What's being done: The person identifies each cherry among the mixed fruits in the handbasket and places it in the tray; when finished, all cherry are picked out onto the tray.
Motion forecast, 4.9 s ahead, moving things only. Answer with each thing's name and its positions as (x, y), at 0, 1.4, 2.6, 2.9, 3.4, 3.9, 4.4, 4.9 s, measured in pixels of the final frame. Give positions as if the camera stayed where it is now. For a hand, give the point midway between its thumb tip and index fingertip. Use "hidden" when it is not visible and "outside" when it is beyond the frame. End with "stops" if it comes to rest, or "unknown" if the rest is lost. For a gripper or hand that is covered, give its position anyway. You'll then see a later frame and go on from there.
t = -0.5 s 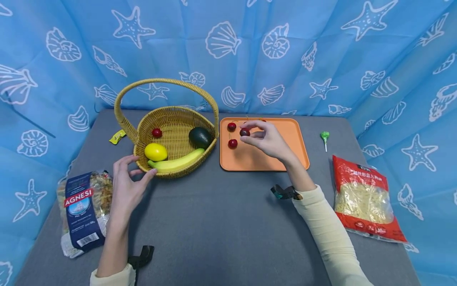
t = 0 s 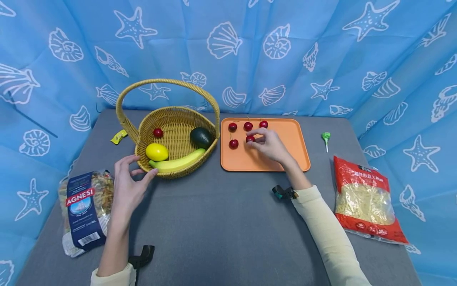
red cherry: (158, 133) (158, 133) (158, 133) (158, 133) (158, 133) (153, 135) (159, 126) (166, 122)
right hand: (252, 140) (247, 136) (169, 124) (161, 122) (160, 128) (157, 134) (159, 128) (167, 124)

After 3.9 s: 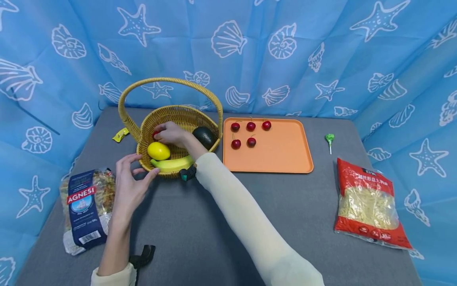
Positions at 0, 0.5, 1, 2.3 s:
red cherry: (156, 134) (161, 125) (169, 122) (267, 140)
right hand: (159, 133) (161, 127) (170, 123) (270, 140)

